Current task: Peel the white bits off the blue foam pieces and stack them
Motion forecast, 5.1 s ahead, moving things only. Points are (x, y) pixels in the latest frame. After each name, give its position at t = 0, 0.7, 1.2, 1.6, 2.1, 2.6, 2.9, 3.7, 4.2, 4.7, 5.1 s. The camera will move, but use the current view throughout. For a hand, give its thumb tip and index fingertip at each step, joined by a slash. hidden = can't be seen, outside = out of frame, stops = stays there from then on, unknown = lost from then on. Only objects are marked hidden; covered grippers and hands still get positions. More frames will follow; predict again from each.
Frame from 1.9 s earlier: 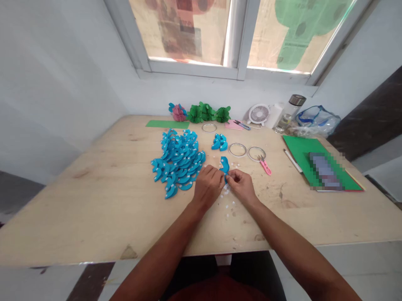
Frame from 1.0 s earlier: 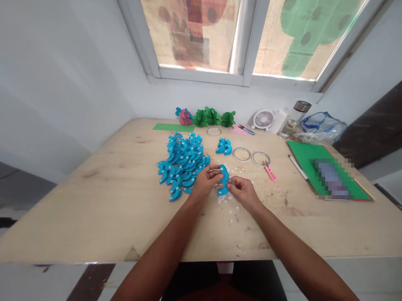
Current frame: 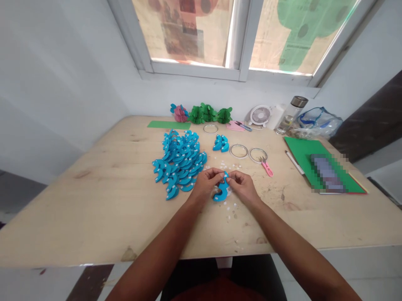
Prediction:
stack of joined blue foam crescents: (222, 190) (226, 189) (225, 190) (225, 190) (226, 189) (226, 188) (225, 189) (224, 189) (229, 182) (227, 181) (223, 172)
left hand: (226, 175)/(224, 177) (226, 178)/(228, 179) (224, 177)/(225, 179) (224, 177)/(225, 181) (226, 177)/(224, 182) (226, 177)/(228, 177) (226, 177)/(227, 179) (221, 174)/(223, 175) (217, 172)/(218, 173) (227, 178)/(226, 176) (221, 171)/(219, 168)
right hand: (226, 180)/(226, 182) (228, 179)/(228, 181) (227, 180)/(227, 181) (227, 180)/(227, 182) (228, 179)/(228, 181) (228, 178)/(228, 181) (228, 179)/(227, 181) (227, 179)/(227, 182) (235, 172)/(234, 175) (234, 173)/(231, 174) (226, 180)/(225, 177)

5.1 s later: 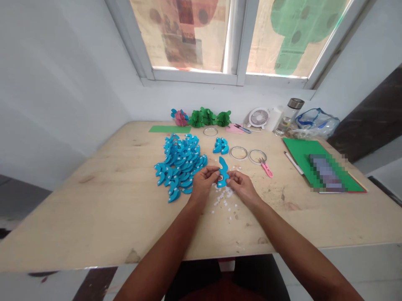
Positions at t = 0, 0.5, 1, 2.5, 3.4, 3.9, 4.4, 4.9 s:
stack of joined blue foam crescents: (223, 173) (229, 170) (231, 168) (232, 167) (227, 170) (223, 173) (221, 173) (229, 173)
left hand: (221, 172)/(219, 170) (226, 177)/(225, 173) (224, 176)/(224, 176) (224, 180)/(226, 182) (221, 174)/(220, 169) (221, 175)/(219, 172) (221, 174)/(218, 171) (220, 175)/(217, 179)
right hand: (226, 181)/(225, 178) (230, 177)/(232, 181) (230, 177)/(232, 183) (230, 178)/(236, 186) (227, 181)/(232, 188) (224, 185)/(229, 191) (229, 178)/(229, 179) (232, 178)/(233, 180)

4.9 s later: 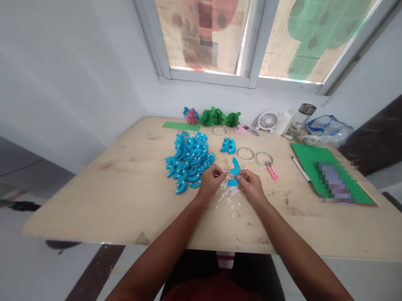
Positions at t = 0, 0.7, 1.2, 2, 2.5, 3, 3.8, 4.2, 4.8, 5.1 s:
stack of joined blue foam crescents: (234, 172) (235, 173) (233, 175) (232, 179) (230, 181) (232, 180) (232, 182) stops
blue foam crescent with white bits: (182, 188) (181, 189) (180, 195) (222, 195) (222, 200) (225, 172) (229, 170) stops
left hand: (226, 174)/(223, 177) (181, 194)/(181, 190) (178, 198)/(180, 195) (215, 197)/(218, 193) (227, 189)/(222, 193) (224, 180)/(222, 180) (229, 177)/(227, 181) stops
right hand: (237, 177)/(238, 179) (237, 177)/(237, 177) (237, 179)/(236, 179) (235, 182)/(234, 183) stops

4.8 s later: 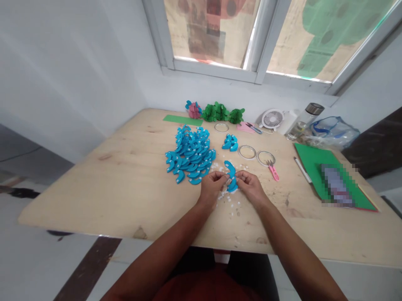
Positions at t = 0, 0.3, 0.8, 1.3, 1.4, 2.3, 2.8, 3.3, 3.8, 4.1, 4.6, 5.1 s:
left hand: (230, 175)/(228, 179) (230, 175)/(227, 180) (230, 176)/(225, 178) (231, 177)/(228, 174) (231, 177)/(228, 174) (225, 173)/(223, 170) (226, 173)/(223, 170) (226, 175)/(225, 172) stops

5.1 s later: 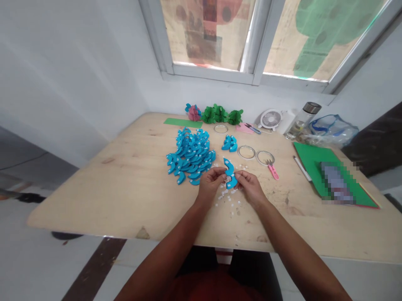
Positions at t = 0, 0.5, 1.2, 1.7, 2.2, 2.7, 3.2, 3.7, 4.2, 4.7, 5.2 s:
stack of joined blue foam crescents: (232, 180) (234, 181) (235, 183) (234, 182) (233, 184) (233, 185) (235, 186) (234, 187) (234, 188) (233, 190) (232, 191)
blue foam crescent with white bits: (229, 166) (231, 167) (231, 168) (231, 168) (230, 169) (230, 171) (233, 171) (232, 171) (232, 172) (230, 175) (230, 177)
left hand: (228, 176)/(226, 172) (231, 178)/(229, 174) (229, 177)/(229, 173) (229, 176)/(229, 173) (230, 178)/(227, 174) (231, 180)/(228, 174) (232, 181)/(229, 174) (233, 180)/(230, 182) (234, 181)/(231, 183) (233, 175)/(231, 177) (231, 172)/(227, 176)

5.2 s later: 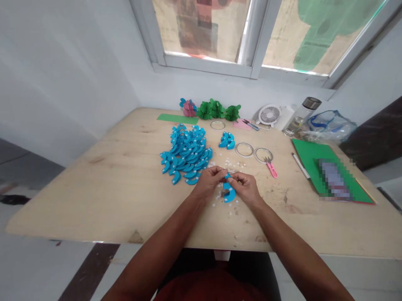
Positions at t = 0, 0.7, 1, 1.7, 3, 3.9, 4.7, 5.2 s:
left hand: (229, 172)/(225, 176) (225, 170)/(223, 177) (225, 173)/(228, 169) (222, 169)/(222, 167) (225, 176)/(228, 177) (227, 178)/(227, 181) stops

